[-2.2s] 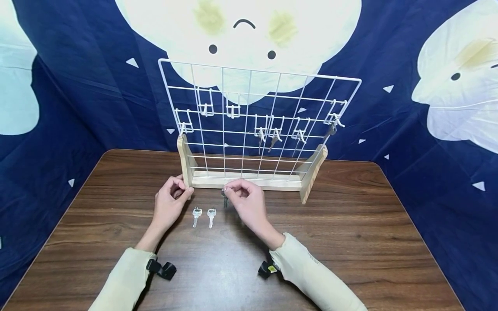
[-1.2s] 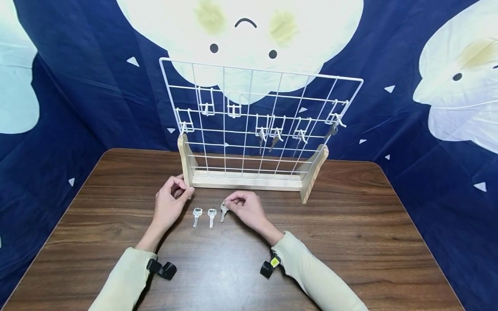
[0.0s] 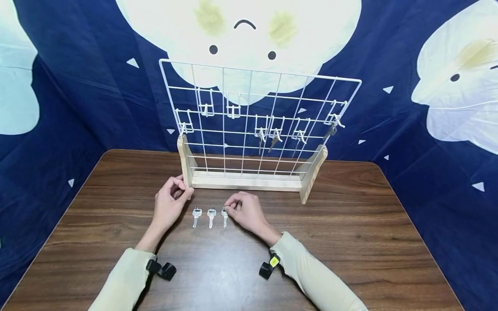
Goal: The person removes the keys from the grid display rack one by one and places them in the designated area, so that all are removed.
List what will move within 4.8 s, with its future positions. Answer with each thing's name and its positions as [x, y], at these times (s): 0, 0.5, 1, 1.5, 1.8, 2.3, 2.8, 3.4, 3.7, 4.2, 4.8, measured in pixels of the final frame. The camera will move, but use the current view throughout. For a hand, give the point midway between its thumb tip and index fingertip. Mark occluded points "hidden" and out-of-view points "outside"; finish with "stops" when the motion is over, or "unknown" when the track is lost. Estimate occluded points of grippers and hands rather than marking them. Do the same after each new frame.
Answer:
right hand: [219, 208] [219, 207] [220, 204] [219, 202] [219, 196] [221, 186] [239, 168] [254, 157] [257, 152] [254, 143] [251, 145]

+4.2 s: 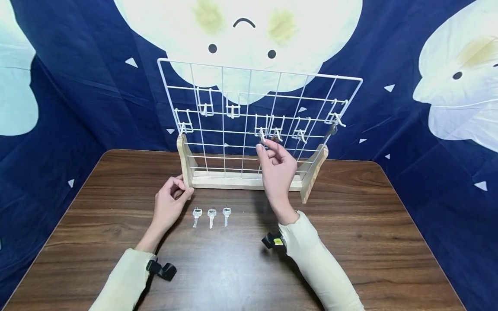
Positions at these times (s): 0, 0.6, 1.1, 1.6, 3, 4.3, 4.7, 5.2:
silver key: [261, 143] [256, 144] [254, 153] [256, 154] [252, 174] [246, 205] [245, 207] [243, 211]
right hand: [254, 143] [251, 145] [251, 149] [251, 149] [246, 164] [242, 198] [241, 202] [239, 206]

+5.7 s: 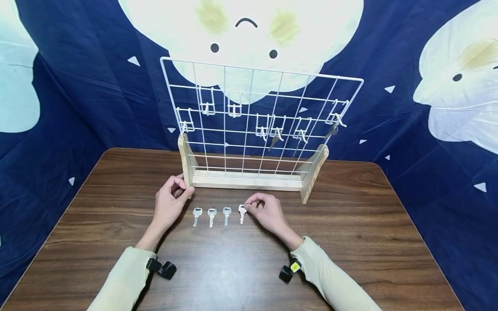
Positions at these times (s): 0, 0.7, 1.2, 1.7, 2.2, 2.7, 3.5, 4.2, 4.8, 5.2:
right hand: [239, 207] [238, 208] [234, 212] [234, 212] [235, 207] [239, 199] [255, 178] [265, 155] [264, 147] [266, 147]

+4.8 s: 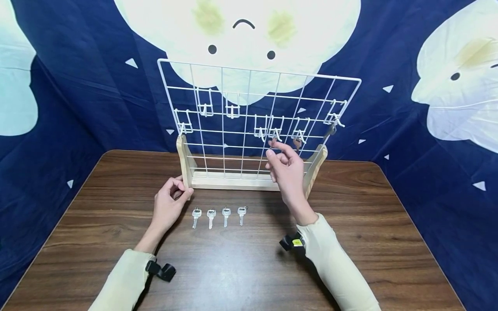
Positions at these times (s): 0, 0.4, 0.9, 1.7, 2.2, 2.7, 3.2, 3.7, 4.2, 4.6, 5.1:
silver key: [273, 142] [273, 143] [274, 144] [276, 149] [272, 160] [268, 175] [265, 188] [260, 200] [255, 209] [253, 214] [254, 215]
right hand: [262, 148] [265, 148] [267, 145] [270, 145] [267, 154] [265, 166] [262, 179] [257, 193] [250, 203] [249, 209] [249, 210]

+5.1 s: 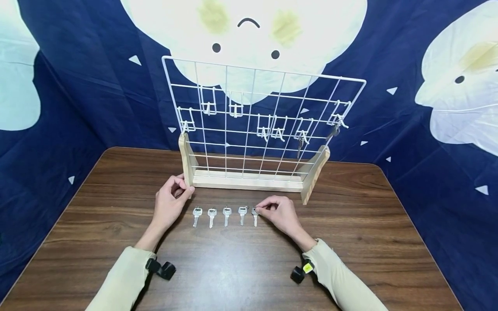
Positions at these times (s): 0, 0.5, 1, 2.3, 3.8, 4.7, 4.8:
right hand: [250, 210] [250, 210] [250, 205] [264, 185] [298, 152] [295, 140] [294, 140]

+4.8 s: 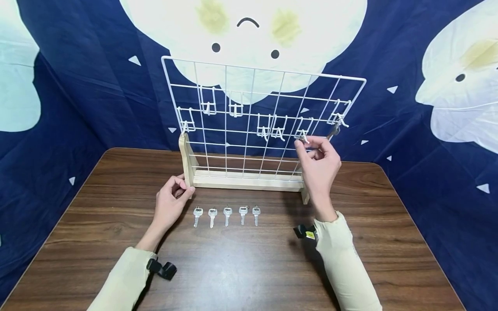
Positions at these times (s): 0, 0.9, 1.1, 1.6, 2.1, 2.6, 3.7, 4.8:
silver key: [300, 142] [299, 149] [299, 151] [301, 153] [303, 158] [297, 170] [280, 198] [270, 212]
right hand: [295, 140] [295, 141] [296, 142] [299, 146] [301, 150] [294, 163] [277, 193] [267, 207]

